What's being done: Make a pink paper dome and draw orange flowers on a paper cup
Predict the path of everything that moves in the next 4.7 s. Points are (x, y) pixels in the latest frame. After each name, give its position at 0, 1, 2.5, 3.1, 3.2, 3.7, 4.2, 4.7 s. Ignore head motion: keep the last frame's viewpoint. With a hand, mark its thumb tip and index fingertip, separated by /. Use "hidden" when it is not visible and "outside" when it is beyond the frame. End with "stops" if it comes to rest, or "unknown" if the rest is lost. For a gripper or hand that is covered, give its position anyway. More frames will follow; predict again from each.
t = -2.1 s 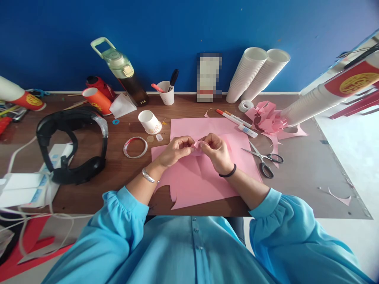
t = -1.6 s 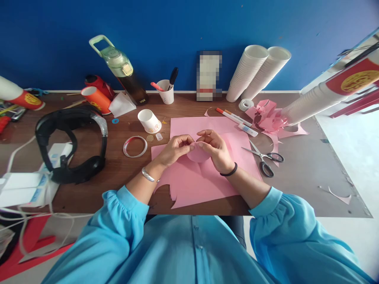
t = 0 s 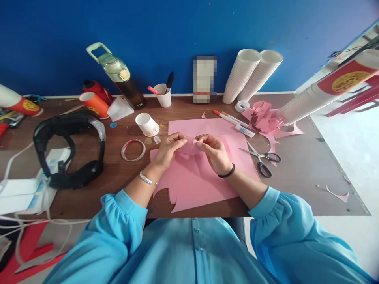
left hand: (188, 140)/(186, 144) (191, 144)/(187, 150) (191, 146)/(188, 150) (191, 144)/(187, 150) (191, 144)/(186, 149) (192, 147)/(194, 144) (186, 142)/(187, 142) (187, 143)/(184, 146)
right hand: (197, 143)/(199, 145) (196, 146)/(203, 149) (195, 145)/(202, 149) (194, 145)/(195, 147) (194, 146)/(195, 148) (200, 138)/(201, 145) (194, 145)/(197, 146) (188, 148)/(195, 152)

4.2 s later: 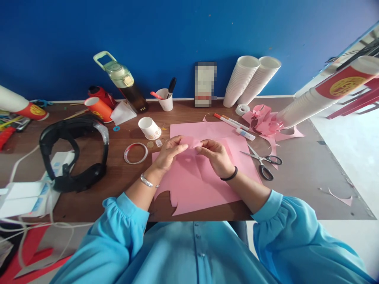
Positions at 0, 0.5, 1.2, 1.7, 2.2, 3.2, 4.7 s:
left hand: (188, 144)/(188, 145) (188, 146)/(185, 149) (192, 145)/(191, 149) (189, 144)/(188, 146) (190, 146)/(187, 149) (192, 151)/(191, 154) (197, 155)/(192, 156)

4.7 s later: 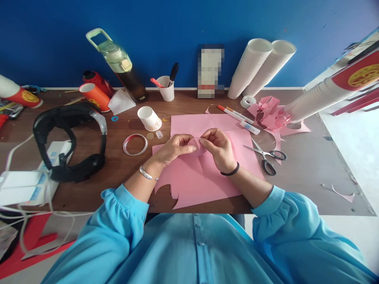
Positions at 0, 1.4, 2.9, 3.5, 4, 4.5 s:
left hand: (200, 148)/(194, 149) (199, 148)/(195, 148) (195, 141)/(191, 145) (195, 142)/(191, 146) (192, 140)/(189, 144) (192, 138)/(191, 145)
right hand: (200, 139)/(205, 138) (197, 142)/(203, 141) (195, 143)/(198, 145) stops

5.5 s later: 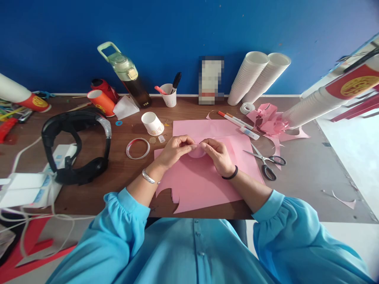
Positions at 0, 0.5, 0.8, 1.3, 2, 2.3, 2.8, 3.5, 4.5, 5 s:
pink paper dome: (197, 150) (196, 149) (196, 148) (196, 151) (195, 150) (195, 150) (196, 150) (192, 134) (190, 160) (190, 164)
left hand: (197, 146)/(194, 150) (194, 143)/(191, 148) (195, 142)/(191, 148) (196, 144)/(191, 150) (200, 145)/(193, 152) (196, 139)/(192, 150) (196, 143)/(193, 149) (185, 128)/(183, 133) (187, 155)/(183, 158) (190, 171)/(190, 156)
right hand: (200, 144)/(201, 151) (203, 139)/(206, 152) (197, 148)/(199, 149) (196, 152)/(199, 154) (192, 154)/(198, 156) (193, 153)/(201, 156) (202, 142)/(201, 149) (199, 147)/(199, 144) (204, 179)/(198, 174) (204, 179)/(198, 174)

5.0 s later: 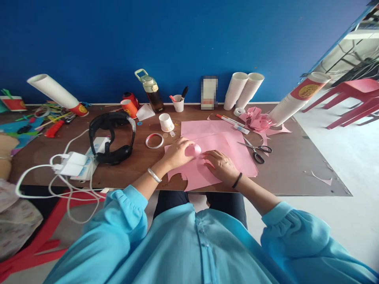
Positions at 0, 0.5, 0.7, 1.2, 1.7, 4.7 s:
left hand: (195, 156)/(195, 145) (193, 153)/(200, 147) (187, 154)/(193, 145) (184, 156)/(184, 141) (176, 155)/(177, 145) (209, 121)/(210, 121)
right hand: (206, 162)/(202, 159) (207, 163)/(201, 160) (207, 163)/(202, 159) (197, 148)/(191, 147) (198, 149)/(193, 144) unknown

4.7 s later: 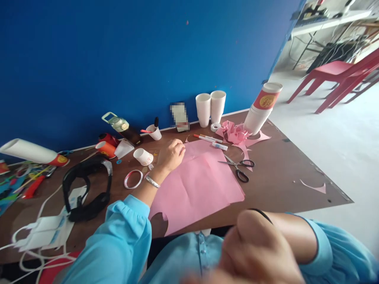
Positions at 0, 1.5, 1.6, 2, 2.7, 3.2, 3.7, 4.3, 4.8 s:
white paper cup: hidden hidden hidden hidden (199, 102) (202, 101) (197, 111) (173, 180) (179, 174)
left hand: (183, 148)/(185, 148) (130, 148)/(131, 149) (134, 148)/(135, 148) (158, 137)/(160, 136) (211, 108)/(196, 99) (206, 103)/(199, 100) unknown

